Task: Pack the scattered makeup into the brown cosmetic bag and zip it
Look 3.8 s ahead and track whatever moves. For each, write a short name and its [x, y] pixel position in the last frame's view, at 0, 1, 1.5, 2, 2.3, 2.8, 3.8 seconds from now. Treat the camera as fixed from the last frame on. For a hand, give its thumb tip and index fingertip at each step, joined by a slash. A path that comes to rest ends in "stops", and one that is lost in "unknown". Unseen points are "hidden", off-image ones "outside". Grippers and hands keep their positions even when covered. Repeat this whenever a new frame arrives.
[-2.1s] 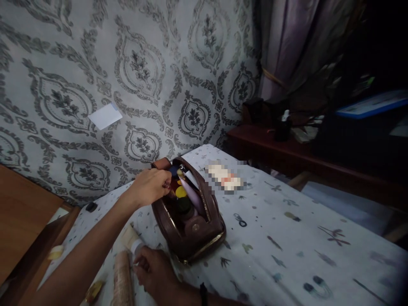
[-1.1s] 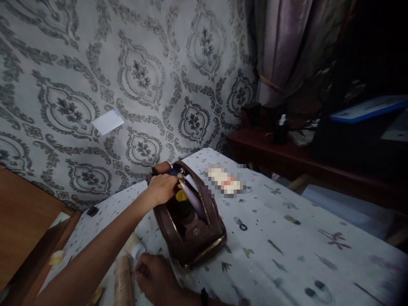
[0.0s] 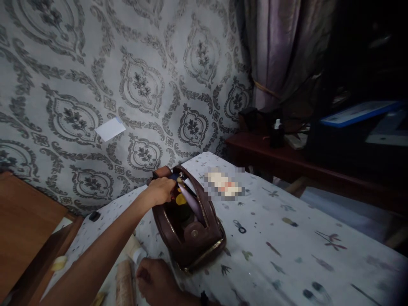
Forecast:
shiny gold pointed clip: [99, 299] hidden hidden outside outside [67, 284] [71, 280]
left hand: [168, 199]/[172, 192] [113, 261]/[115, 257] [116, 291]/[113, 268] outside/[85, 295] [94, 300]/[98, 297] [76, 276]/[89, 257] [86, 271]/[87, 257]
right hand: [141, 283]/[135, 285] [143, 271]/[139, 266] [148, 268]/[144, 258] [131, 269]/[127, 255] [122, 274]/[119, 262] [120, 275]/[122, 273] [130, 255]/[130, 274]

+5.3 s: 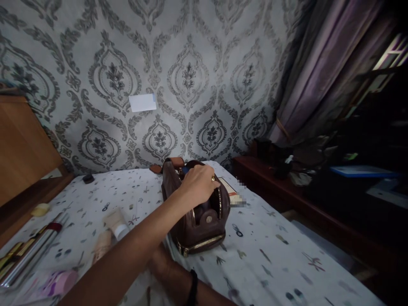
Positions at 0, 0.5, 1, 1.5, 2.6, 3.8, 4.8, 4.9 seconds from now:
shiny gold pointed clip: [214, 178] hidden hidden hidden [212, 187] stops
left hand: [218, 184]/[213, 184] [218, 179]/[213, 179] [215, 184]/[213, 189] [195, 170]/[199, 170] [200, 183]/[203, 184] [207, 187]/[203, 187] [193, 165]/[194, 168] [187, 164]/[188, 165]
right hand: [133, 234]/[138, 242] [129, 234]/[134, 236] [129, 233]/[131, 243] [126, 236]/[128, 252] [126, 236]/[127, 255] [126, 239]/[128, 253] [127, 234]/[126, 255] [125, 233]/[126, 253]

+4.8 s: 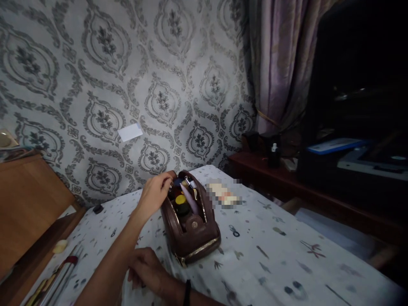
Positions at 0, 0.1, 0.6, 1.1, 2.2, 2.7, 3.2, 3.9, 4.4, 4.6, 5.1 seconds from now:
small round black compact: [98, 208] [98, 208] [98, 208] [98, 208] [98, 208] [98, 208] [100, 210] [105, 239] stops
small round pale yellow jar: [60, 247] [60, 247] [60, 247] [60, 247] [60, 247] [60, 247] [60, 247] [64, 239] [68, 234] [75, 239] [91, 265]
left hand: [170, 179]/[174, 181] [164, 179]/[168, 179] [144, 209]/[144, 209] [106, 244]/[109, 241] [89, 249]/[95, 248] [101, 209]/[98, 204] [103, 211]/[101, 209] [82, 233]/[86, 227] [69, 236]/[70, 230] [71, 242]/[76, 235] [86, 259]/[91, 254]
right hand: [124, 252]/[128, 273] [123, 252]/[127, 271] [125, 267]/[128, 274] [131, 257]/[129, 266] [133, 264]/[125, 266] [137, 266]/[128, 268] unknown

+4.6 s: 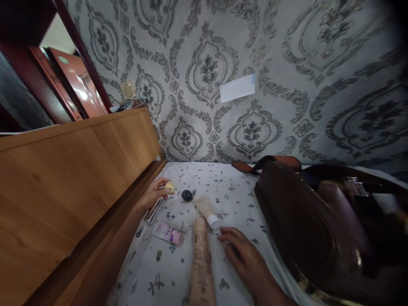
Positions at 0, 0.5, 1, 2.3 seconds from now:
small round black compact: [187, 196] [187, 196] [188, 197] [202, 204]
small round pale yellow jar: [170, 186] [179, 211] hidden hidden
left hand: [170, 188]/[170, 183] [178, 206]/[179, 203] [188, 200]/[191, 192] [205, 211]/[205, 200]
right hand: [225, 242]/[217, 241] [225, 245]/[217, 243] [228, 251]/[219, 246] [228, 244]/[218, 229]

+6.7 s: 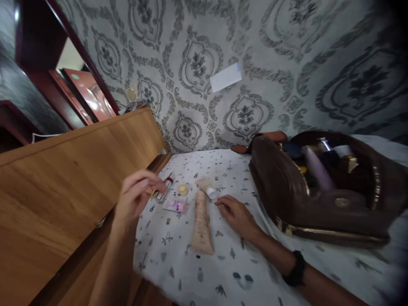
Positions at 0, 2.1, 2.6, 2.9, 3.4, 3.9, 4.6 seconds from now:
gold mascara tube: hidden hidden [187, 182] [223, 187] [222, 195] stops
right hand: [221, 205]/[215, 206] [221, 211]/[215, 209] [224, 192]/[214, 198] [230, 186]/[221, 194] [229, 188]/[224, 197] [229, 189]/[227, 197] [228, 191]/[225, 196]

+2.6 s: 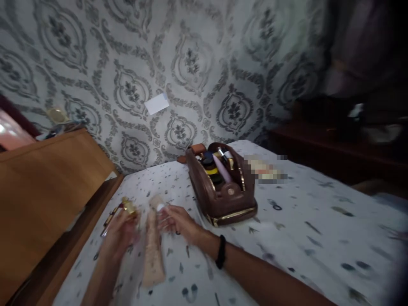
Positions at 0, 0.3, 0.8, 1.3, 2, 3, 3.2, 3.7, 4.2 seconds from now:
gold mascara tube: [129, 208] [163, 202] [163, 211] [162, 211] [161, 212] [162, 210] [163, 212] [164, 210] [167, 209]
left hand: [125, 211]/[129, 209] [169, 209]/[165, 200] [154, 209]/[158, 207] [151, 207]/[153, 203] [153, 207]/[153, 216] [155, 211]/[156, 205] [156, 211]/[157, 210] [153, 236]/[156, 222] unknown
right hand: [165, 207]/[158, 215] [168, 199]/[163, 209] [166, 202]/[166, 212] [166, 203]/[168, 211] [164, 206]/[166, 211] [167, 203]/[167, 212] [167, 203]/[167, 213] [169, 199]/[169, 210] [171, 200]/[172, 207]

